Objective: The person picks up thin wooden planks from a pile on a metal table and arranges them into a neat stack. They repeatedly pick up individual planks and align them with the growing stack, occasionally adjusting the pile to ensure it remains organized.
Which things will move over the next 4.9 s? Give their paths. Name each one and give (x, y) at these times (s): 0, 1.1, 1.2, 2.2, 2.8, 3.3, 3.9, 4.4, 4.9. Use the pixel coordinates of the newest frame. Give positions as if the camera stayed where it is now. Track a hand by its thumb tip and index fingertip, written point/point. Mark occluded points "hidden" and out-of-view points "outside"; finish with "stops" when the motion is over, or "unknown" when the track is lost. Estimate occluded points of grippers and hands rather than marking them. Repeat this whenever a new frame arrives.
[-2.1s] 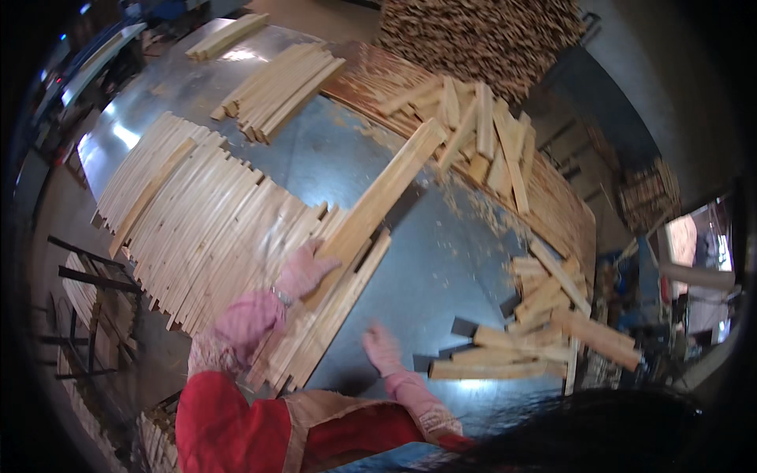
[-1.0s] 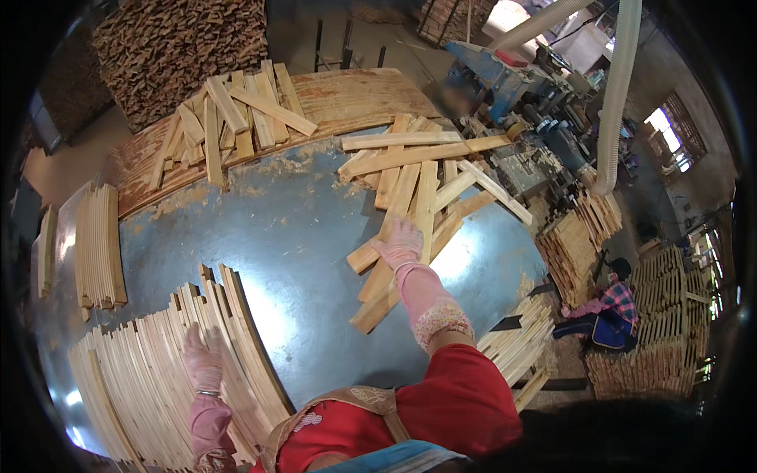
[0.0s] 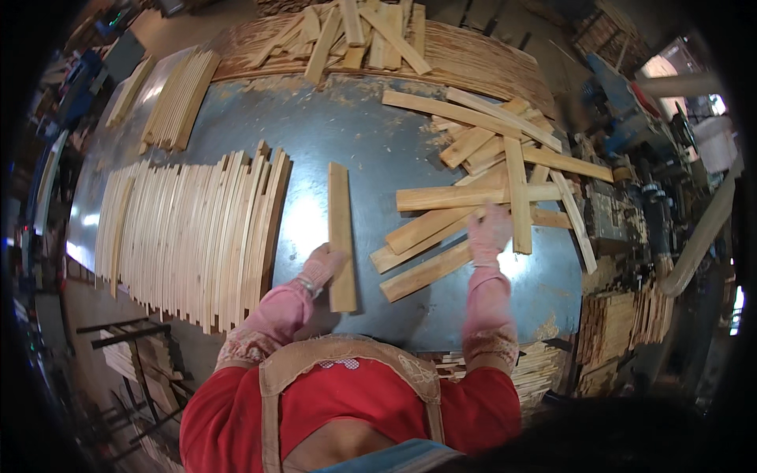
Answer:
thin wooden plank: (341, 236) (314, 227) (318, 225) (311, 227) (300, 233) (245, 226) (207, 230) (200, 253) (200, 253)
thin wooden plank: (450, 112) (450, 112) (429, 141) (323, 227) (316, 237) (267, 234) hidden hidden hidden
thin wooden plank: (467, 196) (453, 183) (453, 183) (453, 183) (392, 205) (331, 229) (274, 234) (273, 220) (273, 220)
thin wooden plank: (444, 215) (444, 215) (444, 215) (444, 215) (444, 215) (444, 215) (444, 215) (467, 197) (386, 211)
thin wooden plank: (438, 267) (438, 267) (438, 267) (438, 267) (438, 267) (438, 267) (438, 267) (461, 258) (427, 247)
left hand: (344, 254)/(339, 254) (318, 280)/(300, 267) (318, 280)/(300, 266) (315, 276)/(301, 268) (301, 268)/(295, 270) (244, 272)/(221, 257) (201, 278)/(178, 259) (400, 253)/(403, 217) (338, 258)/(345, 251)
right hand: (472, 217)/(490, 199) (412, 192)/(422, 181) (433, 183)/(446, 168) (322, 294)/(333, 278) (379, 176)/(389, 173) (243, 230)/(261, 225) (274, 255)/(287, 235) (464, 256)/(474, 259) (423, 246)/(432, 238)

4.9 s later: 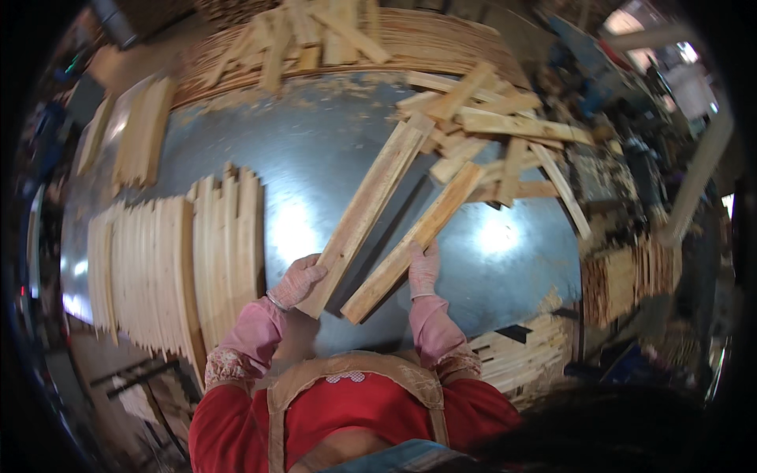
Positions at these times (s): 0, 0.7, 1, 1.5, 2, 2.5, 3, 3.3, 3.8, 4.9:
thin wooden plank: (184, 284) (184, 284) (184, 284) (187, 286) (197, 259) hidden hidden hidden hidden hidden
thin wooden plank: (367, 213) (303, 238) (270, 249) (263, 262) (263, 262) hidden hidden hidden hidden hidden
thin wooden plank: (414, 242) (316, 234) (287, 239) (276, 265) (276, 265) hidden hidden hidden hidden hidden
left hand: (326, 268)/(332, 259) (293, 301)/(288, 287) (278, 306)/(263, 289) (217, 313)/(202, 309) (184, 318)/(177, 315) (206, 304)/(207, 298) (283, 295)/(261, 275) (279, 307)/(260, 285) (277, 314)/(256, 294) (296, 283)/(280, 262)
right hand: (411, 242)/(419, 232) (306, 238)/(305, 241) (285, 288)/(294, 279) (280, 273)/(281, 271) (358, 266)/(363, 277) (283, 264)/(284, 252) (291, 304)/(290, 291) (396, 111)/(412, 88) (420, 115)/(433, 103) (493, 244)/(513, 233)

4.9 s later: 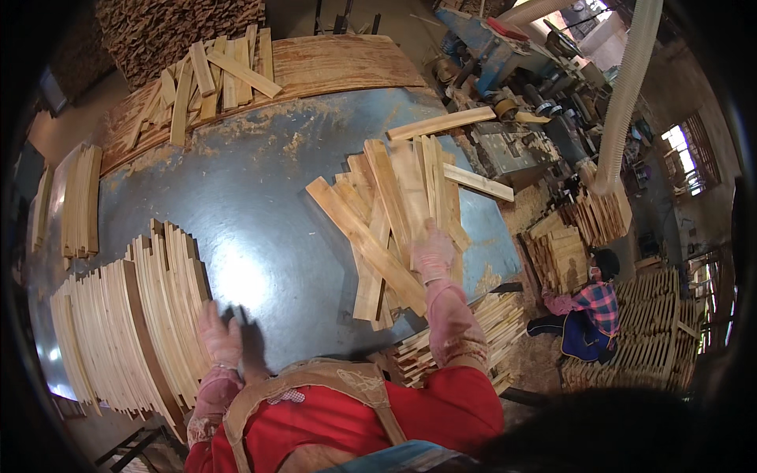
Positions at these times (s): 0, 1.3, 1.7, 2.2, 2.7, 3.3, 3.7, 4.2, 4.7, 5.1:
knotty yellowish plank: hidden (277, 258) (226, 261) (220, 115) (226, 65) (226, 65) (226, 65) (226, 65) (226, 65) hidden
thin wooden plank: (367, 242) (299, 242) (225, 297) (223, 289) stops
thin wooden plank: hidden (346, 136) (346, 136) (346, 136) (243, 157) (242, 211) (216, 222) (252, 260) (248, 271) (238, 283)
orange-tinted plank: hidden hidden hidden (313, 138) (313, 138) (301, 149) (264, 153) (349, 183) (357, 189) (279, 255)
left hand: (233, 320)/(214, 303) (282, 304)/(286, 291) (231, 330)/(233, 311) (253, 276)/(243, 258) (264, 303)/(258, 296) (262, 244)/(264, 238) (241, 266)/(237, 251) (280, 318)/(249, 296) (272, 318)/(249, 298) (259, 324)/(241, 308)
right hand: (408, 240)/(427, 224) (305, 293)/(304, 288) (248, 356)/(247, 346) (228, 172)/(235, 169) (268, 166)/(268, 138) (318, 157)/(306, 143) (271, 154)/(267, 154) (269, 267)/(279, 263) (371, 205)/(370, 196) (312, 282)/(305, 268)

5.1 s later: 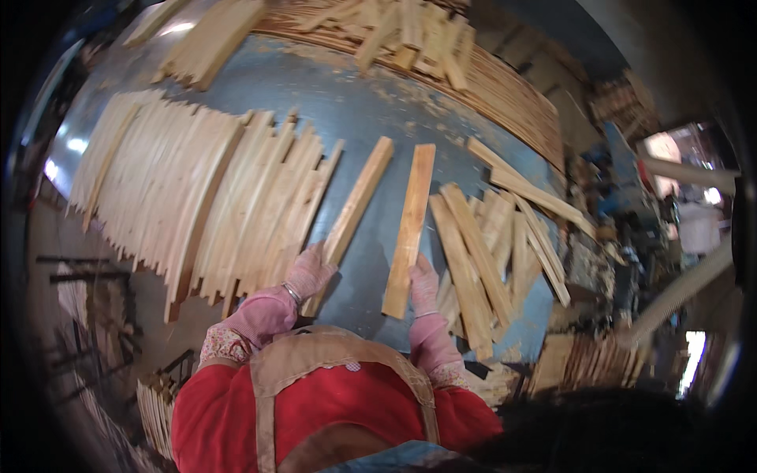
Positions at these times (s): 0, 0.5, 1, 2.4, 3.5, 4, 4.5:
thin wooden plank: (350, 222) (225, 196) (223, 200) (223, 200) (223, 200) hidden hidden
orange-tinted plank: (409, 231) (322, 218) (322, 218) (322, 218) hidden hidden hidden
thin wooden plank: (459, 272) (459, 272) (366, 243) (334, 217) hidden hidden hidden
thin wooden plank: hidden hidden (475, 271) (446, 274) (326, 213) (137, 139) (119, 154)
thin wooden plank: (477, 248) (477, 248) (477, 248) (477, 248) (340, 225) (333, 229) (328, 226)
left hand: (334, 267)/(324, 241) (195, 266)/(179, 233) (192, 259)/(174, 219) (341, 277)/(332, 245) (305, 256)/(307, 243) (133, 185)/(125, 178) (148, 170)/(136, 155)
right hand: (406, 268)/(406, 252) (381, 275)/(395, 254) (357, 261)/(363, 261) (432, 287)/(442, 283) (323, 251)/(331, 243) (335, 262)/(342, 257) (328, 262)/(332, 259)

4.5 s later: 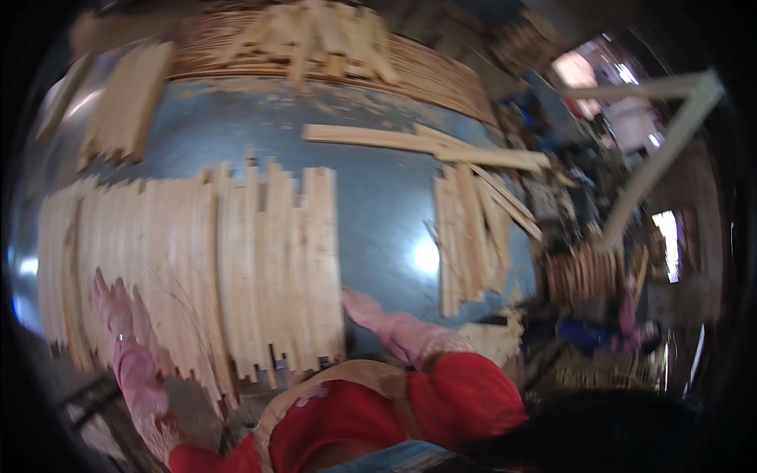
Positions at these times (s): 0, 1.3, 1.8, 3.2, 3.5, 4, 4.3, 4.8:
pinkish wooden plank: hidden (486, 229) (460, 256) (350, 263) (350, 263) hidden hidden hidden
dark-streaked plank: hidden (458, 245) (447, 251) (400, 263) (327, 260) (329, 246) (330, 247) (342, 225)
thin wooden plank: hidden (499, 247) (499, 247) (468, 252) (472, 243) (411, 263) (379, 249) (428, 264)
left hand: (117, 272)/(98, 260) (411, 311)/(400, 290) (457, 277)/(443, 272) (414, 294)/(399, 294) (350, 313)/(340, 293) (355, 318)/(349, 293) (365, 317)/(364, 297) (385, 272)/(376, 243)
right hand: (340, 294)/(337, 289) (470, 275)/(488, 260) (461, 294)/(447, 297) (425, 291)/(440, 273) (448, 287)/(454, 272) (401, 295)/(400, 278) (363, 297)/(358, 280) (428, 299)/(420, 281)

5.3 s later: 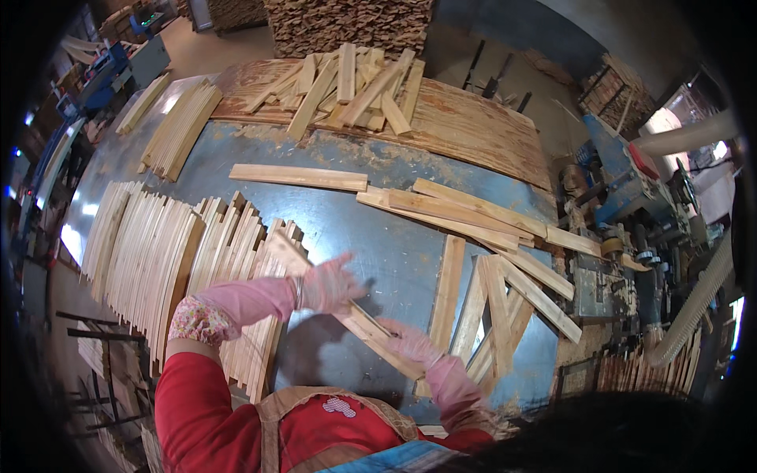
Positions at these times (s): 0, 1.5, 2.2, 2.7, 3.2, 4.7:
thin wooden plank: (349, 307) (304, 295) (304, 295) (304, 295) (304, 295) hidden
long pale wooden plank: (298, 177) (281, 175) (321, 233) (325, 273) (333, 295) (149, 250)
thin wooden plank: (438, 218) (438, 218) (429, 229) (394, 266) (365, 313) (322, 302)
left hand: (347, 308)/(353, 291) (292, 354)/(283, 328) (331, 284)/(334, 280) (323, 334)/(324, 327) (315, 366)/(305, 353) (144, 291)/(142, 286)
right hand: (382, 342)/(376, 323) (332, 190)/(331, 163) (434, 245)/(436, 217) (395, 258)/(393, 257) (363, 324)/(363, 309) (304, 333)/(316, 319)

